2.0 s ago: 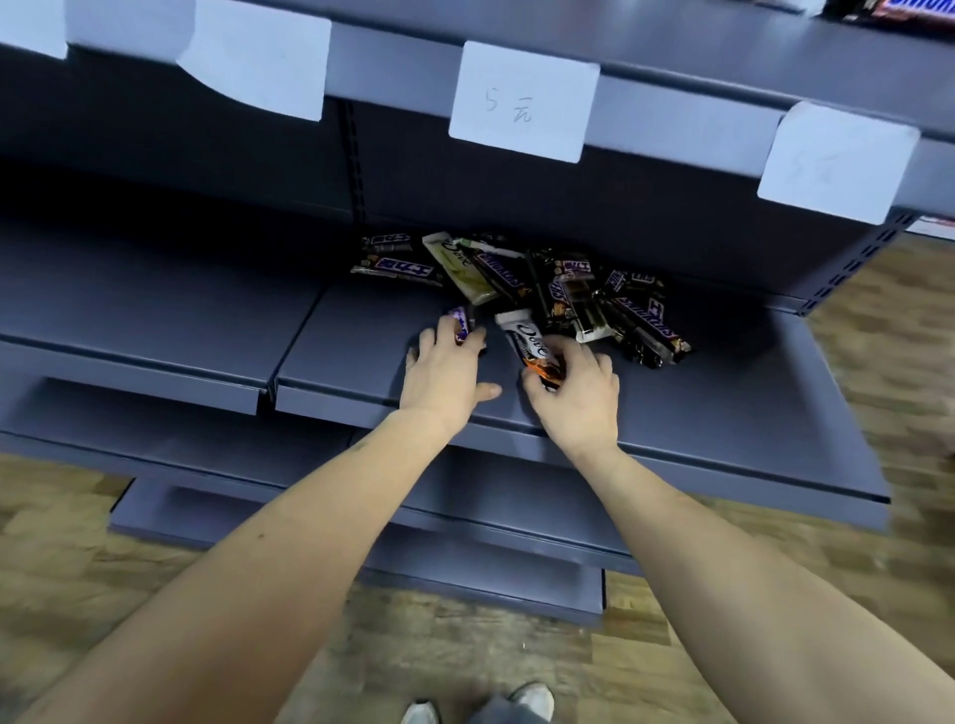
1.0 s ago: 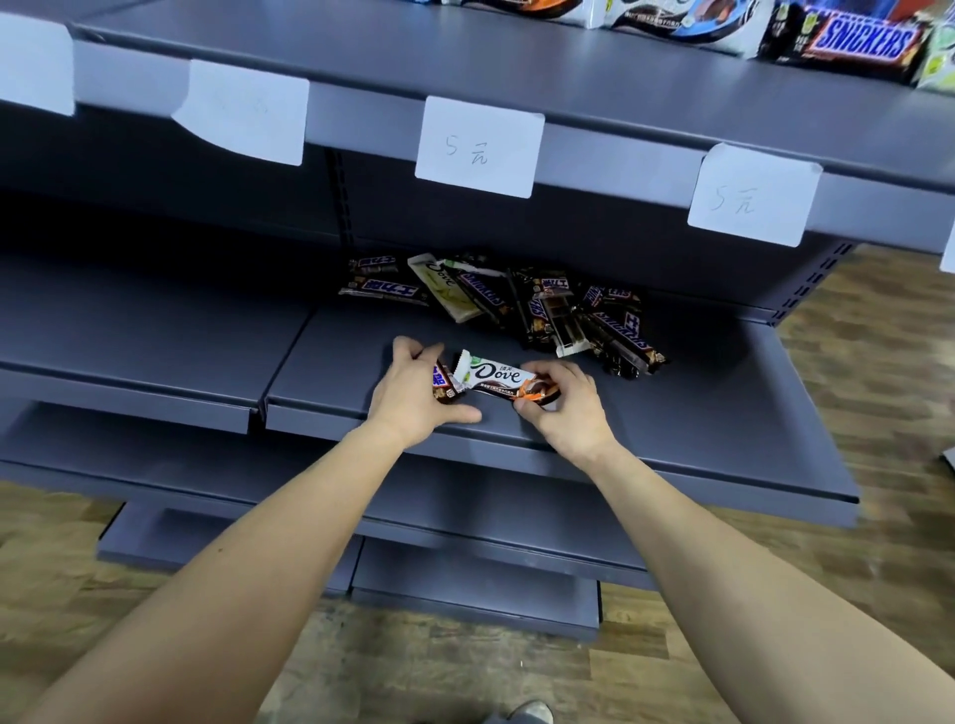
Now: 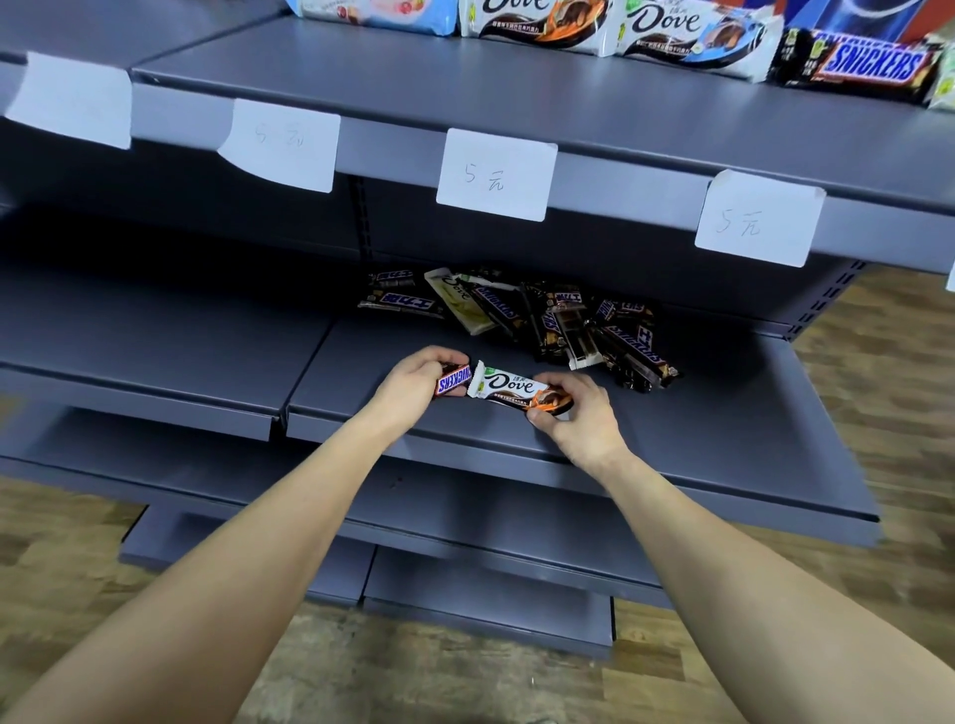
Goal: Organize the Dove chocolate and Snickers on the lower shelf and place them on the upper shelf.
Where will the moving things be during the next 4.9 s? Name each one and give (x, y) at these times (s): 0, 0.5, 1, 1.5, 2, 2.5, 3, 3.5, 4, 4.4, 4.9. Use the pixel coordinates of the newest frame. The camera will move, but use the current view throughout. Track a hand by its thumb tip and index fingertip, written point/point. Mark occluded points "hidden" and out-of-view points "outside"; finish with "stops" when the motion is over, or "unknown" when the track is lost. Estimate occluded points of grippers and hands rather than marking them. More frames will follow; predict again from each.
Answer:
white and orange Dove bar: (519, 390) (524, 392) (522, 389) (522, 387) (539, 428) (656, 524) (881, 341) (784, 96) (673, 54) (576, 39) (530, 8)
small Snickers bar: (451, 381) (461, 400) (451, 387) (461, 397) (484, 441) (562, 625) (780, 563) (574, 100) (536, 44) (501, 44) outside
left hand: (431, 372)/(467, 366) (451, 391)/(468, 383) (467, 405)/(452, 371) (458, 415)/(473, 381) (487, 454)/(495, 417) (562, 634)/(583, 570) (747, 603)/(823, 446) (576, 126)/(607, 19) (548, 69)/outside (503, 44)/outside outside
right hand: (533, 413)/(534, 378) (532, 412)/(534, 380) (531, 412)/(534, 378) (531, 411)/(537, 379) (553, 452)/(561, 416) (687, 583)/(691, 515) outside (834, 155)/(874, 29) (695, 101)/(715, 19) (631, 64)/(616, 13) (566, 25)/outside

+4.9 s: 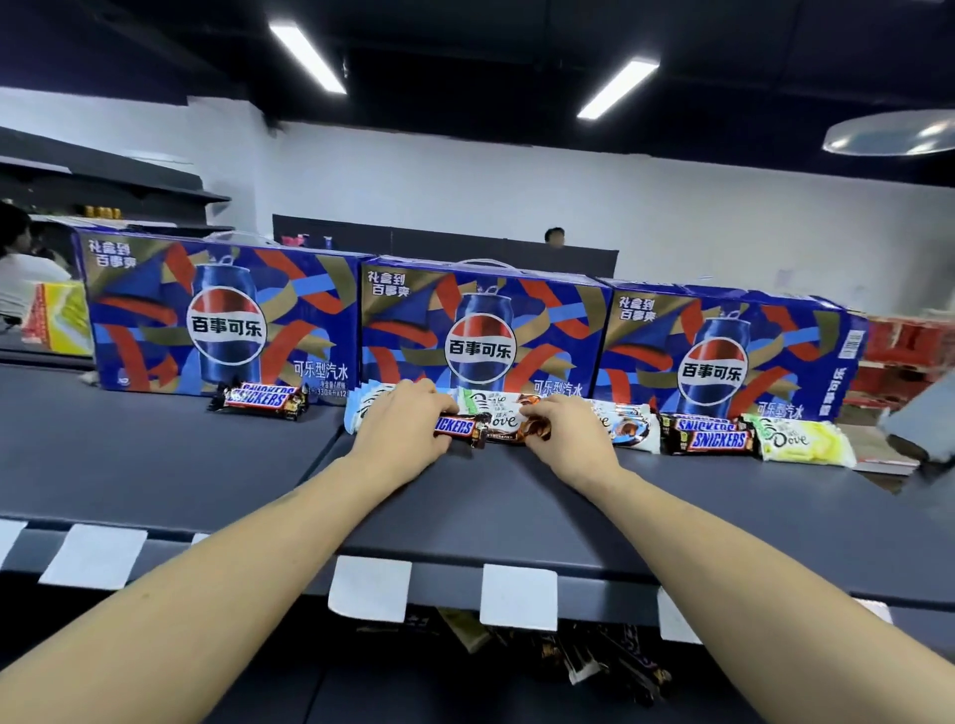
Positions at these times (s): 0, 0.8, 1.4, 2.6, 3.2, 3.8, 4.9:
small Snickers bar: (455, 428) (407, 455) (306, 429) (335, 401) (328, 399) stops
left hand: (452, 431)/(459, 404) (404, 466)/(408, 430) (299, 429)/(304, 407) (331, 401)/(339, 379) (316, 401)/(319, 368) (272, 448)/(264, 432) outside
right hand: (530, 434)/(521, 410) (479, 457)/(476, 435) (368, 427)/(380, 413) (374, 389)/(373, 386) (363, 404)/(364, 401) (337, 476)/(361, 452) outside

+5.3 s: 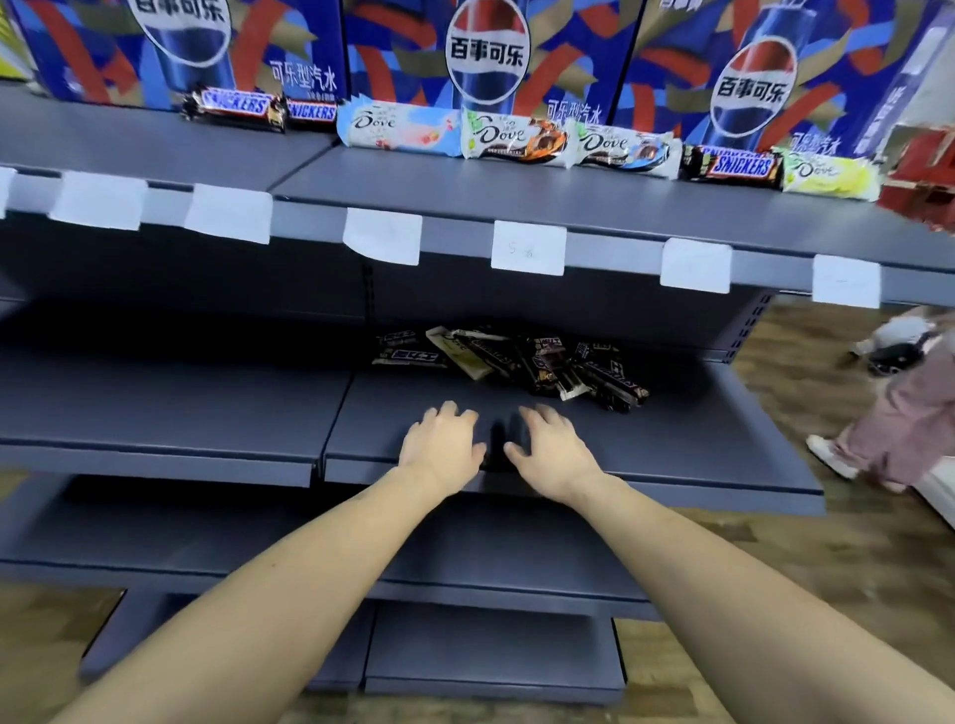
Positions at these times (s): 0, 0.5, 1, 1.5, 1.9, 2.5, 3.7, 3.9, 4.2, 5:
yellow Dove bar: (458, 354) (455, 350) (476, 392) (500, 440) (498, 450) (546, 485) (324, 205) (297, 159) (328, 147) (683, 170)
Snickers bar: hidden (525, 378) (542, 406) (553, 432) (555, 437) (611, 458) (430, 146) (372, 116) (403, 121) (743, 175)
left hand: (482, 440)/(472, 409) (495, 398)/(480, 368) (469, 448)/(482, 426) (507, 448)/(495, 407) (476, 458)/(478, 424) (520, 488)/(521, 440) (250, 225)/(243, 142) (236, 174)/(228, 103) (281, 155)/(281, 92) (651, 182)/(649, 132)
right hand: (508, 441)/(524, 403) (514, 397)/(538, 366) (547, 435)/(553, 407) (574, 455)/(572, 431) (567, 455)/(574, 440) (624, 480)/(621, 452) (473, 184)/(471, 144) (418, 154)/(417, 114) (440, 154)/(441, 120) (749, 199)/(746, 172)

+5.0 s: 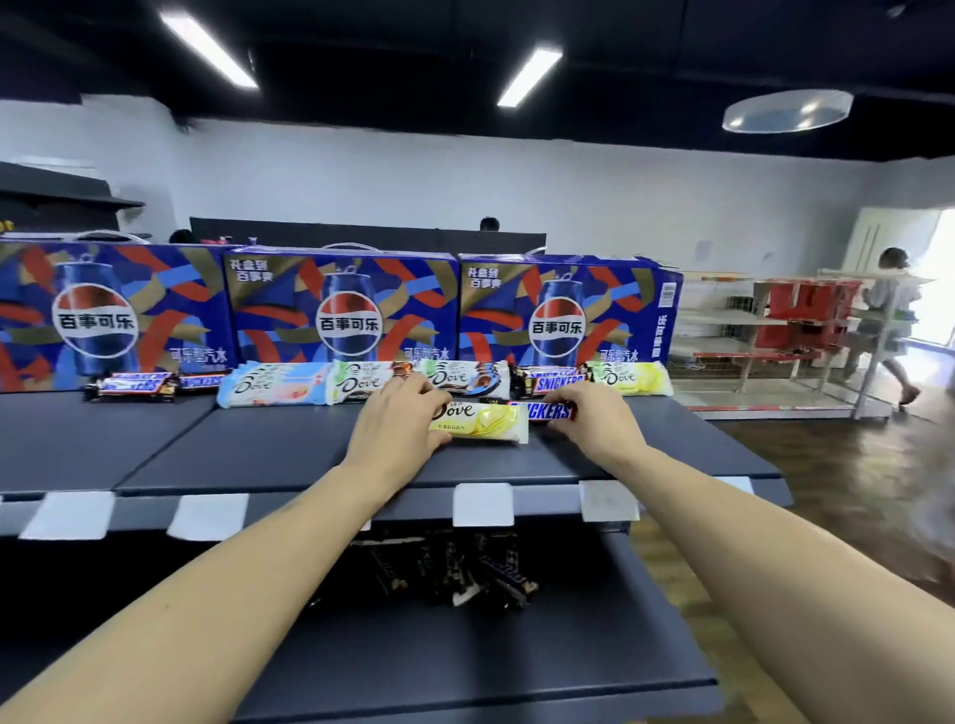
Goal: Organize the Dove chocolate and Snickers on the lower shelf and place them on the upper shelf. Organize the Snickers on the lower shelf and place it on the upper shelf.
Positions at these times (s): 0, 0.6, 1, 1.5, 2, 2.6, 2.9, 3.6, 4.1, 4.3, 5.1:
yellow Dove bar: (477, 419) (540, 400) (546, 398) (586, 400) (646, 389) (636, 382) (636, 380) (641, 386) stops
Snickers bar: (534, 411) (561, 389) stops
Snickers bar: hidden hidden hidden hidden hidden hidden hidden hidden hidden (508, 609) (500, 585)
left hand: (454, 432)/(449, 393) (524, 405)/(519, 375) (533, 405)/(528, 373) (578, 411)/(567, 379) (636, 397)/(629, 389) (623, 388)/(614, 380) (639, 387)/(632, 372) (703, 506)/(677, 453) (518, 721)/(495, 637) outside/(469, 659) (452, 618)/(437, 577)
right hand: (550, 423)/(546, 401) (577, 398)/(567, 384) (570, 390)/(558, 376) (630, 378)/(617, 360) (709, 388)/(690, 369) (693, 381)/(678, 375) (684, 379)/(675, 371) (705, 516)/(692, 472) (540, 697)/(530, 628) (502, 702)/(504, 640) (486, 626)/(522, 581)

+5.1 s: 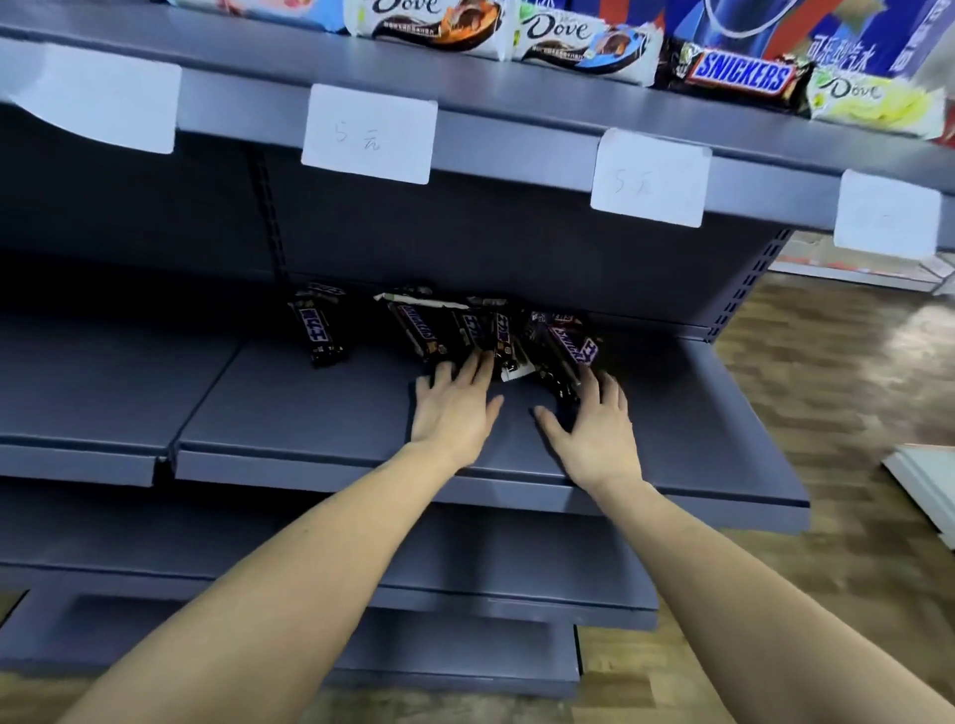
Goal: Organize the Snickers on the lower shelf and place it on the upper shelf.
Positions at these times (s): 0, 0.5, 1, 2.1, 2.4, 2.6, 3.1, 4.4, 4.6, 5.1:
Snickers bar: (561, 366) (552, 397) (546, 402) (543, 405) (541, 402) (543, 429) (635, 484) (707, 71) (728, 76) (765, 93)
Snickers bar: (470, 334) (478, 362) (476, 393) (492, 428) (500, 444) (507, 465) (614, 598) (677, 43) (714, 48) (790, 82)
left hand: (499, 391)/(483, 346) (490, 411)/(494, 377) (506, 428)/(478, 422) (450, 419)/(469, 384) (461, 448)/(472, 420) (464, 470)/(475, 437) (542, 657)/(558, 581) (602, 27)/outside (656, 36)/outside (773, 62)/(787, 9)
right hand: (539, 405)/(588, 366) (585, 427)/(582, 382) (583, 434)/(573, 399) (566, 426)/(569, 401) (562, 424)/(565, 401) (565, 452)/(568, 423) (685, 540)/(686, 477) (798, 92)/(785, 29) (823, 88)/(797, 35) (827, 103)/(813, 69)

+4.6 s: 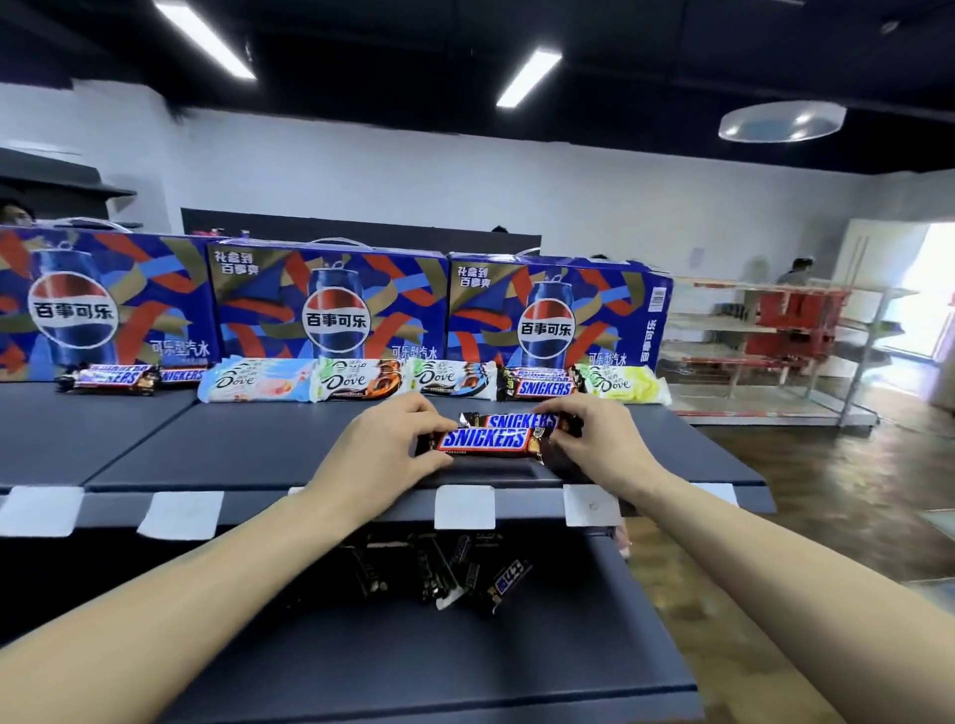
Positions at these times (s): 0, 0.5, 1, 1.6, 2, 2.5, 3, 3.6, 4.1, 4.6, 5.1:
Snickers bar: (516, 422) (559, 401) (545, 394) (546, 385) (546, 385) (546, 385) hidden hidden hidden hidden hidden
Snickers bar: (486, 440) (553, 418) (548, 413) (556, 400) stops
Snickers bar: (427, 568) (427, 568) (427, 568) (427, 568) (427, 568) (427, 568) (427, 568) (427, 568) (427, 568) (424, 566) (437, 623)
left hand: (450, 455)/(459, 417) (531, 422)/(532, 396) (529, 414)/(527, 392) (531, 405)/(535, 387) (530, 405)/(529, 377) (551, 422)/(513, 382) (624, 616)/(568, 531) outside/(499, 691) (470, 684)/(452, 635) (464, 613)/(448, 571) (462, 645)/(443, 611)
right hand: (556, 434)/(537, 411) (587, 410)/(577, 391) (566, 401)/(558, 381) (591, 376)/(578, 370) (594, 388)/(587, 386) (588, 419)/(583, 393) (629, 591)/(610, 534) outside/(536, 665) (494, 668)/(500, 618) (489, 613)/(489, 588) (518, 629)/(506, 595)

